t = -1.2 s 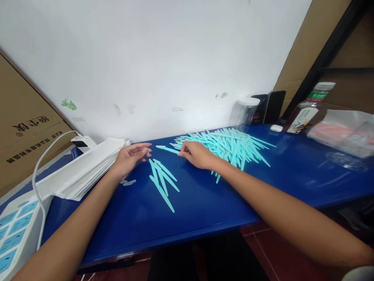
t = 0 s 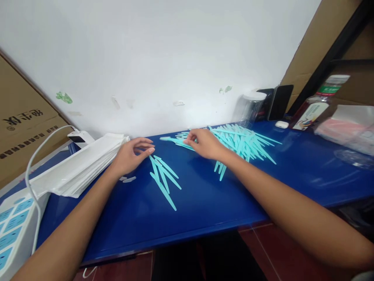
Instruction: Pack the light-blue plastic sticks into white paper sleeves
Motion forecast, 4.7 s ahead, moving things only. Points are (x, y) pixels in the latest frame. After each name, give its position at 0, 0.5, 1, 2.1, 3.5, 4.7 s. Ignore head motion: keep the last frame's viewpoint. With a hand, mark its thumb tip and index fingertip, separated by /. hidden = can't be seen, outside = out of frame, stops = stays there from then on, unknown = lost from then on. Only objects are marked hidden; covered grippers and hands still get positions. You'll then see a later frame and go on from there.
light-blue plastic stick: (168, 168) (168, 168) (169, 161) (169, 147) hidden hidden
light-blue plastic stick: (169, 176) (169, 176) (169, 176) (169, 176) (168, 151) hidden
small clear plastic cap: (130, 180) (140, 170) (150, 149) (152, 147) hidden hidden
small clear plastic cap: (123, 178) (123, 178) (123, 178) (123, 178) (154, 153) hidden
left hand: (156, 150)/(151, 147) (142, 175)/(138, 175) (151, 149)/(151, 150) (152, 149)/(151, 148) (153, 151)/(154, 149) (133, 155)/(129, 155)
right hand: (186, 142)/(191, 145) (169, 170)/(177, 166) (177, 164)/(183, 168) (183, 147)/(185, 150) (179, 150)/(183, 153) (170, 170)/(176, 168)

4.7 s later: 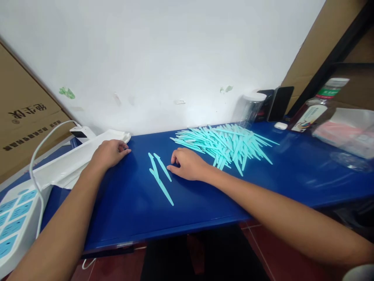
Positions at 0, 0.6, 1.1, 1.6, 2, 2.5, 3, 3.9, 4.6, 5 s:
light-blue plastic stick: (164, 168) (170, 157) (168, 148) (168, 142) (169, 140) (170, 140) (167, 143) hidden hidden hidden
light-blue plastic stick: (162, 187) (162, 187) (162, 187) (162, 187) (162, 187) (162, 187) (162, 187) (162, 187) (163, 176) (165, 173)
small clear plastic cap: hidden (137, 147) (149, 146) (153, 142) (153, 142) (153, 141) (156, 142) hidden hidden hidden
left hand: (132, 152)/(129, 152) (140, 149)/(135, 151) (150, 143)/(148, 147) (153, 146)/(152, 141) (153, 144)/(152, 139) stops
right hand: (168, 167)/(175, 165) (178, 163)/(179, 166) (180, 147)/(180, 150) (180, 144)/(180, 147) (181, 142)/(180, 145) (183, 141)/(182, 144) (179, 141)/(178, 145) (158, 188)/(173, 178) (164, 180)/(174, 176) (168, 176)/(176, 174)

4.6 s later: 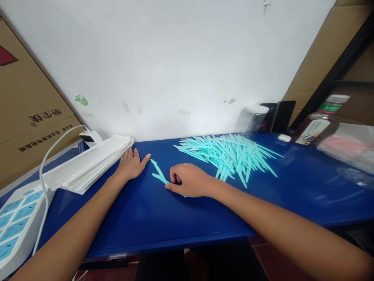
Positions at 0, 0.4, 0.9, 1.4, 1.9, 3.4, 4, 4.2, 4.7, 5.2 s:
light-blue plastic stick: (167, 183) (168, 180) (171, 176) (172, 176) (174, 173) (169, 156) (169, 156) (169, 156) (172, 155) hidden
left hand: (149, 155)/(135, 149) (149, 155)/(135, 150) (149, 156)/(132, 150) (145, 153)/(125, 147) (147, 155)/(147, 151) (156, 146)/(157, 149) (155, 147)/(156, 150) (157, 148)/(158, 151) (162, 151)/(164, 154) (144, 157)/(139, 155)
right hand: (168, 187)/(177, 184) (171, 184)/(179, 182) (174, 180)/(181, 178) (175, 180)/(182, 178) (177, 177)/(184, 175) (176, 160)/(180, 162) (176, 159)/(181, 162) (175, 160)/(181, 162) (175, 157)/(179, 160) (207, 138)/(209, 143)

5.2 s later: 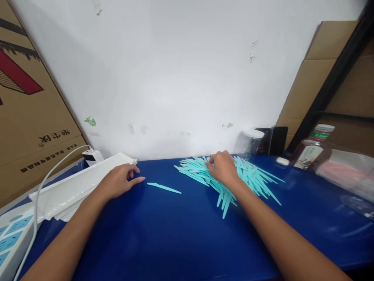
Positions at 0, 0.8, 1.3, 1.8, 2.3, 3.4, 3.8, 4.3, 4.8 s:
light-blue plastic stick: (164, 187) (168, 188) (176, 169) (173, 171) (174, 172) (173, 171) (175, 173) hidden hidden
small clear plastic cap: hidden (151, 175) (155, 171) (155, 173) (156, 174) (157, 173) (162, 180) hidden hidden
left hand: (145, 178)/(140, 175) (154, 171)/(153, 174) (156, 170)/(155, 173) (158, 170)/(156, 172) (159, 170)/(157, 171) (158, 170)/(157, 171) (162, 174)/(160, 175) (157, 173)/(156, 171) (158, 181)/(159, 177)
right hand: (208, 160)/(211, 165) (184, 184)/(186, 187) (188, 165)/(187, 167) (187, 166)/(184, 167) (187, 166)/(184, 166) (188, 166)/(184, 166) (184, 170)/(180, 169) (209, 161)/(207, 162) (174, 189)/(171, 189)

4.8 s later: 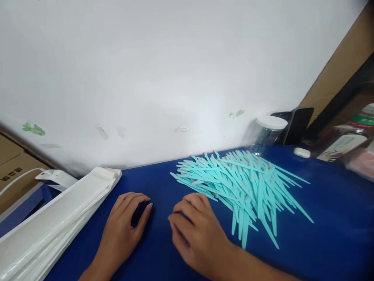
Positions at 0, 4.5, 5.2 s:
bunch of white paper sleeves: (58, 226) (58, 226) (50, 238)
left hand: (149, 211)/(150, 204) (90, 236)/(93, 204) (103, 215)/(81, 170)

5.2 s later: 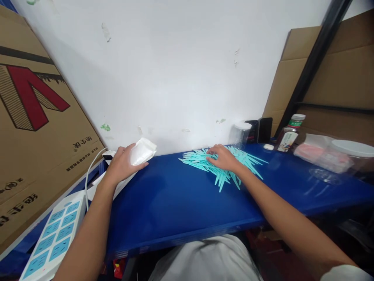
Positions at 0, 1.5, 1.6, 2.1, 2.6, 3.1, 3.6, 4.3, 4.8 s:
light-blue plastic stick: hidden hidden hidden (208, 149) (206, 150) (205, 152) (204, 152) (203, 144) (196, 157)
bunch of white paper sleeves: (126, 170) (160, 178) (160, 178) (161, 177) stops
left hand: (148, 164)/(136, 143) (177, 183)/(172, 156) (176, 181)/(172, 155) (176, 180)/(172, 156) (176, 180)/(172, 157) (175, 179)/(171, 157) (176, 179)/(171, 157) (174, 178)/(171, 156) (175, 176)/(170, 153)
right hand: (207, 157)/(208, 155) (214, 149)/(214, 153) (214, 149)/(214, 152) (216, 146)/(216, 150) (215, 150)/(214, 151) (213, 154)/(211, 154) (214, 153)/(212, 154) (212, 146)/(214, 152) (205, 155)/(208, 161)

